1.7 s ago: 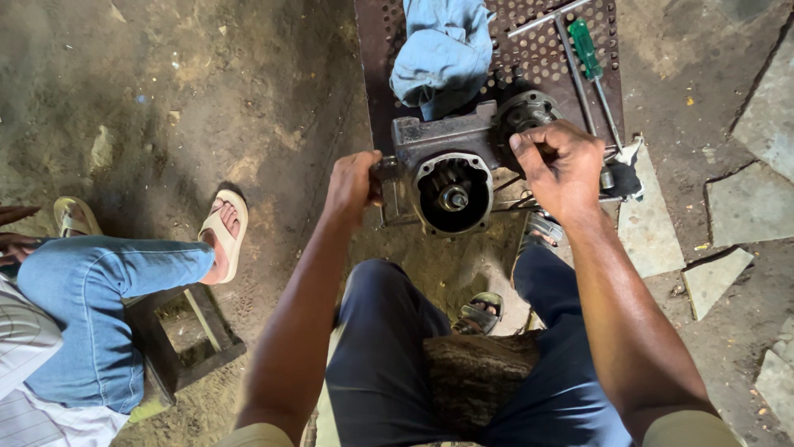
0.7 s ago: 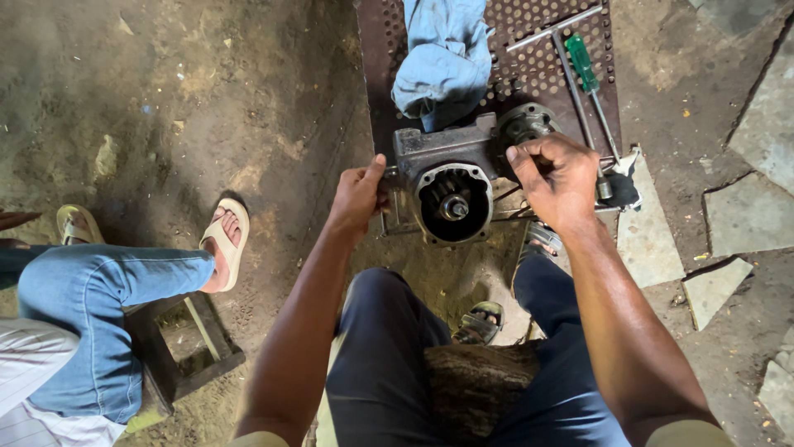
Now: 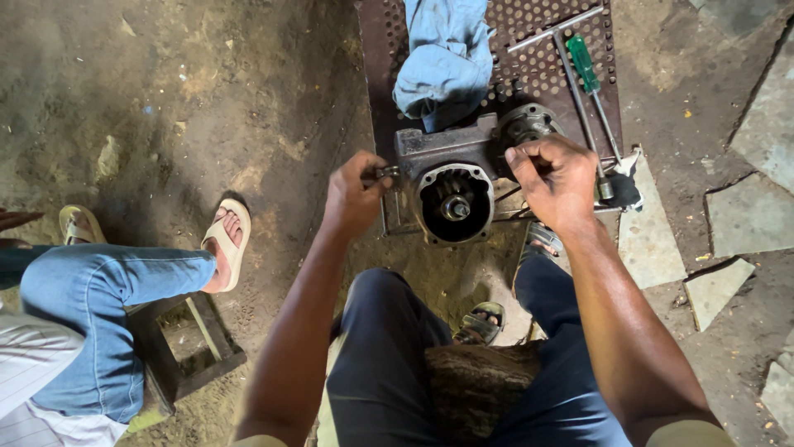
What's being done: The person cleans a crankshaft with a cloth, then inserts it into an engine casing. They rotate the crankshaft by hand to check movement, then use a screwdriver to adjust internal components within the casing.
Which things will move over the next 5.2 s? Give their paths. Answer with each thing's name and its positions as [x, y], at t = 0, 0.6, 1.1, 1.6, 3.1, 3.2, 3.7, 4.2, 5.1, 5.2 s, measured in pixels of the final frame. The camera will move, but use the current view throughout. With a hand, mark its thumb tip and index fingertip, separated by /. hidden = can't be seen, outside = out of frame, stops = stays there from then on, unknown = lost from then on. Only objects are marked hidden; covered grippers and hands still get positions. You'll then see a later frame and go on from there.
left hand: [389, 179]/[379, 168] [377, 153]/[382, 194] [390, 180]/[380, 170] [383, 166]/[382, 177] [381, 158]/[382, 185] [384, 161]/[384, 183] [381, 161]/[381, 187] [380, 157]/[379, 190] [390, 160]/[385, 161] [390, 159]/[383, 161]
right hand: [514, 151]/[519, 151] [513, 150]/[519, 151] [513, 151]/[519, 152] [513, 151]/[519, 150] [512, 150]/[519, 150] [513, 151]/[519, 149] [512, 153]/[519, 153] [510, 153]/[515, 153] outside/[622, 439] outside

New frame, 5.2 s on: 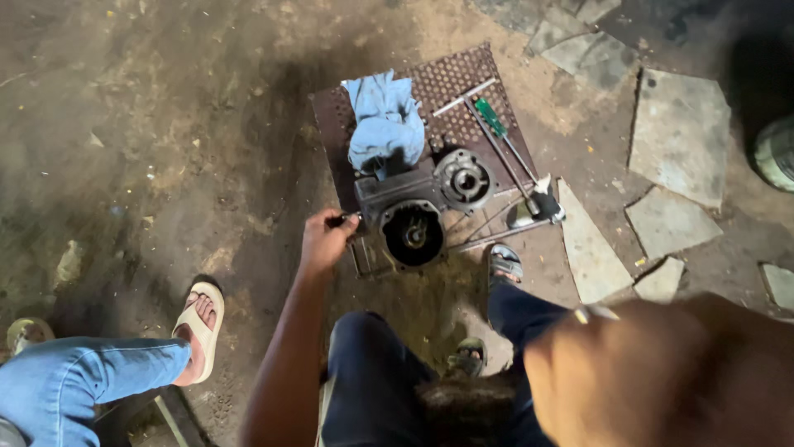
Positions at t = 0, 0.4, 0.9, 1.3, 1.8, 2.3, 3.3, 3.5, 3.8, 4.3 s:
steel gear input shaft: [354, 217] [352, 217] [348, 214] [353, 209] [350, 191] [339, 247] [347, 246] stops
left hand: [354, 217]/[348, 220] [352, 219]/[348, 222] [350, 211]/[347, 216] [354, 211]/[349, 215] [352, 190]/[349, 195] [329, 234]/[335, 260] [338, 241]/[340, 255] [334, 236]/[333, 266] [338, 246]/[338, 248] [335, 242]/[339, 250]
right hand: [623, 419]/[569, 379] outside/[605, 436] outside outside/[693, 433] [604, 414]/[518, 317] [440, 218]/[441, 209] [463, 191]/[462, 192] stops

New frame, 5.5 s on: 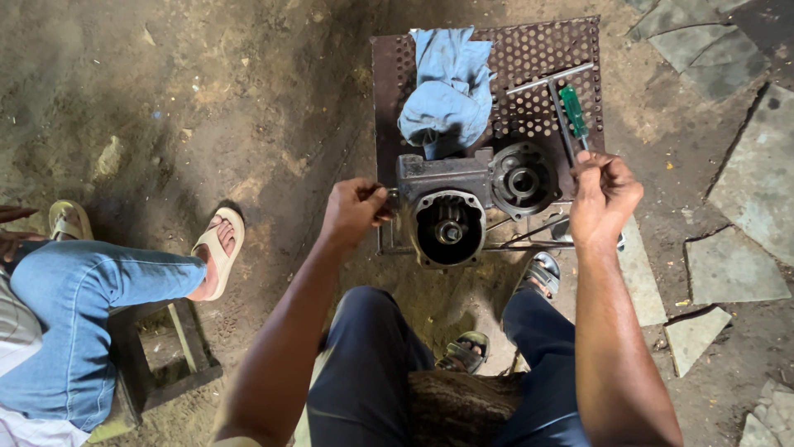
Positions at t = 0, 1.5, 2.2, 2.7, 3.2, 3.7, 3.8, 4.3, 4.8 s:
round metal casing cover: [522, 180] [522, 180] [522, 180] [522, 180] [522, 175] [525, 178] [541, 166] [546, 201] [474, 210]
left hand: [385, 187]/[388, 194] [380, 174]/[373, 202] [385, 188]/[382, 194] [385, 185]/[377, 195] [388, 190]/[383, 194] [392, 188]/[381, 189] [391, 186]/[378, 186] [453, 219]/[438, 175] [435, 186]/[438, 193]
right hand: [588, 158]/[582, 166] [586, 158]/[579, 163] [583, 159]/[576, 164] [525, 186]/[565, 151] [494, 215]/[552, 142] [500, 210]/[562, 144] [513, 201]/[577, 140] [598, 186]/[511, 157] [522, 189]/[490, 177]

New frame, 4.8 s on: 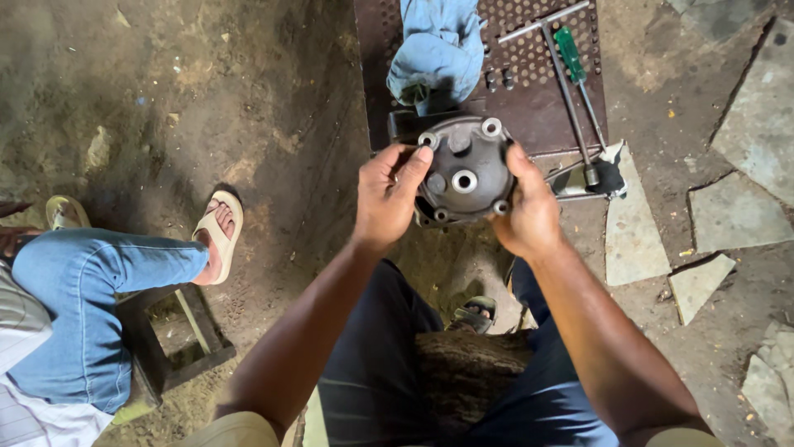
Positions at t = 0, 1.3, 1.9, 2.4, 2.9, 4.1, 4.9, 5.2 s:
round metal casing cover: [463, 171] [458, 189] [458, 190] [459, 186] [460, 187] [457, 187] [462, 187] [469, 174]
left hand: [426, 155]/[430, 163] [430, 170]/[419, 185] [442, 195]/[413, 143] [446, 242]/[440, 134] [444, 238]/[439, 141] [441, 238]/[442, 138] [462, 234]/[461, 138] [473, 228]/[462, 118]
right hand: [516, 150]/[483, 141] [481, 179]/[485, 160] [497, 169]/[494, 156] [498, 172]/[497, 152] [492, 174]/[493, 155] [491, 174]/[491, 156] [488, 169]/[486, 152] [516, 158]/[507, 140]

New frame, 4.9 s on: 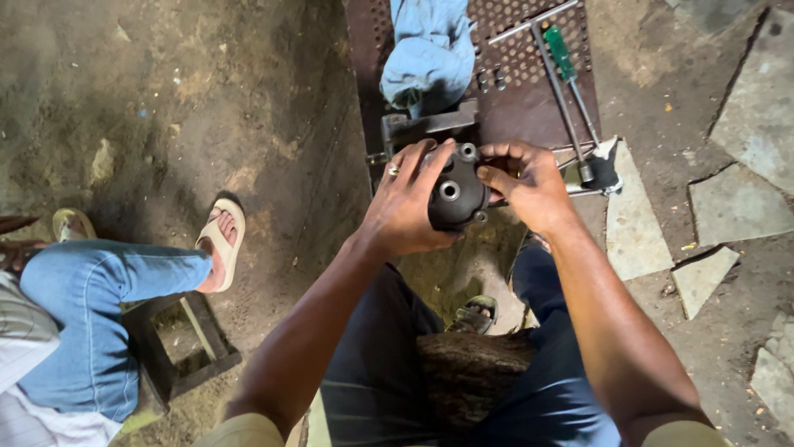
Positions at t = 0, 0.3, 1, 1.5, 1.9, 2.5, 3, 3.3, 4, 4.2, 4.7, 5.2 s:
round metal casing cover: [454, 189] [458, 177] [437, 182] [440, 183] [431, 178] [415, 165] [419, 165] [431, 170] stops
green-handled screwdriver: [571, 81] [571, 81] [575, 85] [572, 89] [606, 69] [574, 160] [556, 198] [534, 237] [491, 249] [502, 243] [538, 221] [542, 198]
left hand: [457, 236]/[451, 140] [466, 230]/[450, 121] [403, 190]/[455, 148] [404, 184]/[458, 151] [382, 160]/[454, 150] [355, 148]/[435, 128] [368, 158]/[428, 137] [390, 162]/[436, 151] [387, 159]/[433, 147] [390, 158]/[437, 148] stops
right hand: [481, 170]/[478, 154] [507, 158]/[498, 140] [572, 127]/[584, 109] [579, 125]/[589, 110] [615, 100]/[608, 99] [515, 169]/[515, 157] [484, 191]/[496, 181] [473, 200]/[478, 193] [457, 207]/[454, 203] [459, 203]/[458, 200] [464, 213]/[473, 205] [468, 197]/[478, 190]

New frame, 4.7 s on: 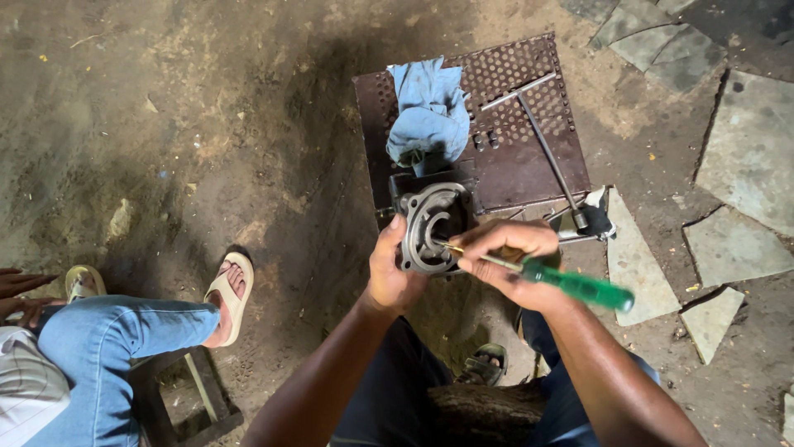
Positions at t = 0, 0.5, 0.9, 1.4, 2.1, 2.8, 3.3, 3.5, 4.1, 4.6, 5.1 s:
green-handled screwdriver: [531, 269] [535, 247] [522, 280] [517, 288] [548, 282] [535, 284] [544, 250] [542, 267] [524, 301] [505, 317] [497, 324]
left hand: [395, 216]/[436, 205] [397, 218]/[439, 205] [395, 218]/[436, 205] [390, 216]/[438, 204] [393, 234]/[438, 206] [399, 249]/[449, 197] [391, 234]/[439, 207] [388, 231]/[439, 212] [388, 229]/[433, 211] [405, 235]/[441, 200] [400, 230]/[435, 216]

